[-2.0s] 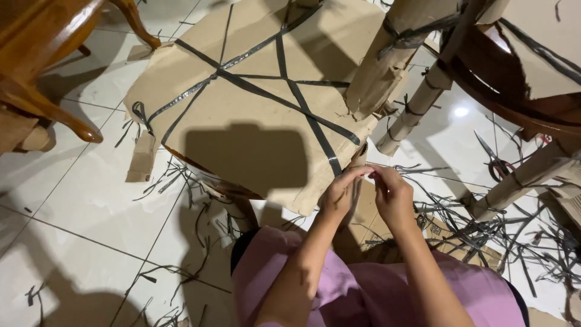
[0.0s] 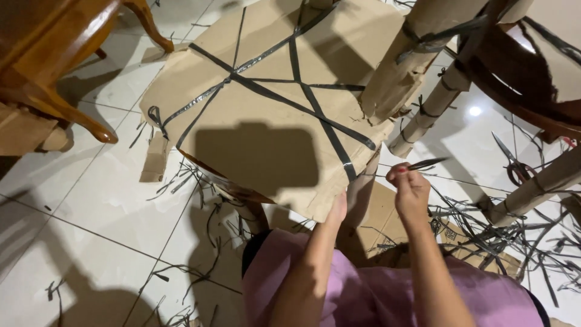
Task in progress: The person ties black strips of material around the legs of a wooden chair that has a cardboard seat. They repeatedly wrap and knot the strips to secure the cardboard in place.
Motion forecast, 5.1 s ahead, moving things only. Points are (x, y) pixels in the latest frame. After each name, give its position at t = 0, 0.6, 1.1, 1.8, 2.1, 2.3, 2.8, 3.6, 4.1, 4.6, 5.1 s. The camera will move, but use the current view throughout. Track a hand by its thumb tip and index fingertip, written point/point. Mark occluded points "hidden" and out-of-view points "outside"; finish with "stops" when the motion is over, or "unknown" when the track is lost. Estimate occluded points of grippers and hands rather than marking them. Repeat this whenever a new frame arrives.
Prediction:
black plastic strip: (392, 172) (367, 183) (359, 177) (363, 175) (362, 176) (359, 175) (362, 178) (361, 178) (362, 176) (372, 176) (355, 173)
left hand: (340, 186)/(338, 173) (348, 190)/(358, 181) (360, 182)/(360, 179) (358, 188)/(363, 179) (364, 179)/(365, 174) (362, 188)/(359, 184) (360, 193)/(352, 184) (357, 184)/(354, 177) (364, 178)/(361, 176) (344, 196)/(350, 192) (373, 237)/(358, 215)
right hand: (403, 167)/(391, 183) (375, 176)/(374, 177) (370, 178)/(366, 179) (366, 182)/(369, 174) (361, 180)/(361, 180) (361, 179)/(362, 178) (364, 177)/(363, 175) (364, 178)/(363, 178) (360, 184)/(371, 175) (376, 176)/(385, 179) (402, 246)/(401, 232)

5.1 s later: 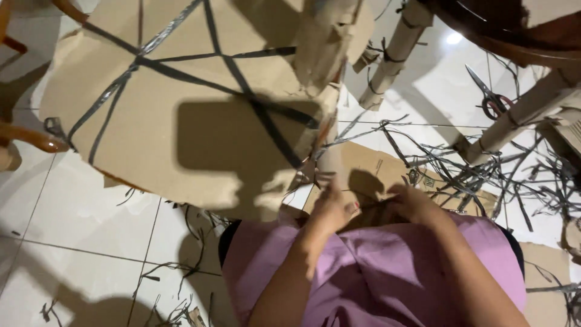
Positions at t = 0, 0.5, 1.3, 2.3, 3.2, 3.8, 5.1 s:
black plastic strip: hidden hidden (398, 163) (361, 207) (358, 187) (366, 185) (364, 133)
left hand: (358, 205)/(340, 184) (380, 227)/(381, 212) (391, 214)/(392, 205) (341, 195)/(349, 198) (336, 192)/(336, 187) (336, 194)/(337, 190) (307, 173)/(284, 165)
right hand: (388, 207)/(386, 193) (376, 190)/(383, 177) (384, 174)/(392, 170) (378, 216)/(376, 218) (379, 183)/(379, 183) (399, 182)/(398, 176) (392, 142)/(392, 141)

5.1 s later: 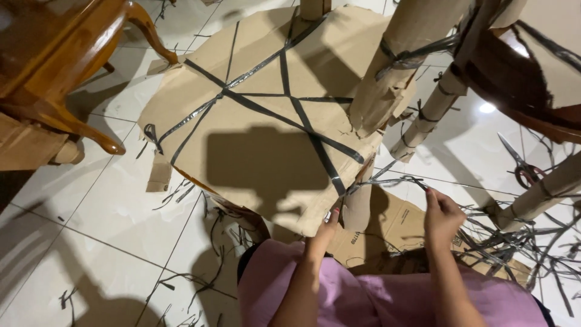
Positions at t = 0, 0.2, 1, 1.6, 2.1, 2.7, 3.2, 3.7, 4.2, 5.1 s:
black plastic strip: (399, 180) (387, 171) (359, 190) (366, 223) (359, 217) (354, 210) (359, 217) (358, 218) (353, 221) (359, 213)
left hand: (339, 210)/(317, 199) (334, 202)/(318, 194) (332, 204)/(334, 206) (360, 225)/(366, 220) (357, 217)/(355, 217) (355, 210)/(350, 203) (360, 223)/(356, 214) (354, 219)/(353, 217) (342, 218)/(345, 219) (336, 216)/(342, 210)
right hand: (427, 192)/(427, 191) (399, 180)/(397, 182) (375, 197)/(371, 197) (367, 230)/(366, 228) (358, 222)/(358, 213) (362, 221)/(355, 219) (362, 223)/(357, 220) (357, 222)/(355, 222) (357, 223)/(356, 223) (369, 211)/(373, 214)

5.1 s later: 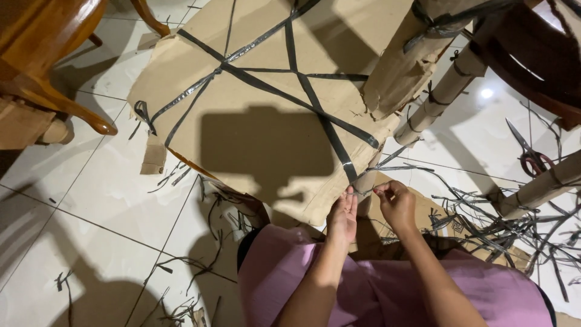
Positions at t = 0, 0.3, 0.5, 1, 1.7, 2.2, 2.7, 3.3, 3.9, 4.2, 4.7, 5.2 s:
left hand: (340, 195)/(345, 189) (356, 196)/(353, 193) (359, 192)/(355, 190) (360, 190)/(366, 191) (359, 192)/(364, 189) (361, 186)/(360, 186) (359, 196)/(356, 192) (357, 195)/(355, 189) (358, 197)/(355, 194) (354, 198)/(347, 193) (358, 203)/(350, 200) (419, 245)/(419, 238)
right hand: (374, 191)/(378, 193) (376, 187)/(379, 190) (376, 189)/(380, 191) (376, 197)/(379, 199) (366, 190)/(367, 189) (371, 195)/(362, 195) (369, 195)/(367, 196) (368, 194)/(365, 193) (364, 197)/(363, 197) (371, 192)/(368, 193) (379, 198)/(384, 191) (431, 246)/(427, 237)

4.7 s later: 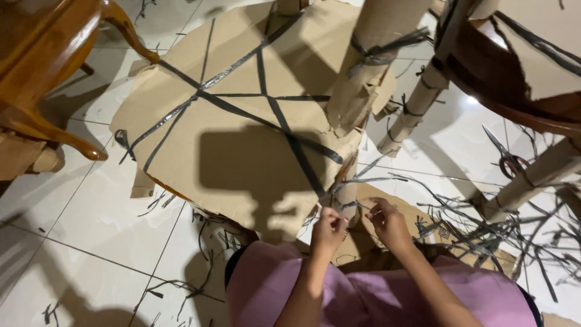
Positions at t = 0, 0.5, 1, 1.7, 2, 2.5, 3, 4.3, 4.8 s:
black plastic strip: hidden hidden hidden (421, 231) (418, 225) (400, 233) (364, 239) (372, 223) (382, 209)
left hand: (345, 220)/(337, 217) (408, 261)/(408, 253) (415, 254)/(420, 252) (421, 246)/(429, 241) (420, 243)/(412, 221) (405, 253)/(397, 234) (362, 238)/(364, 234) (349, 225)/(351, 221) (359, 230)/(361, 230)
right hand: (366, 214)/(370, 207) (422, 260)/(418, 251) (412, 241)/(414, 237) (428, 236)/(437, 234) (415, 231)/(414, 234) (398, 234)/(402, 228) (368, 252)/(368, 248) (394, 219)/(394, 218) (403, 203)/(404, 204)

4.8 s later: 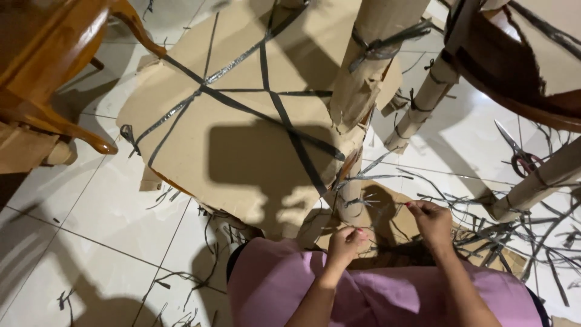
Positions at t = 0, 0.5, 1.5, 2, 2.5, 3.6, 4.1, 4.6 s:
black plastic strip: (386, 209) (387, 175) (335, 206) (357, 217) (353, 214) (347, 214) (352, 217) (352, 220)
left hand: (363, 230)/(364, 230) (314, 207)/(313, 206) (334, 217)/(333, 220) (355, 221)/(360, 219) (348, 218)/(354, 213) (344, 220)/(338, 212) (347, 218)/(350, 217) (342, 217)/(344, 218)
right hand: (408, 204)/(408, 205) (405, 180)/(401, 175) (362, 211)/(362, 207) (363, 232)/(356, 224) (356, 221)/(354, 215) (348, 227)/(349, 218) (356, 225)/(353, 222) (363, 222)/(361, 222)

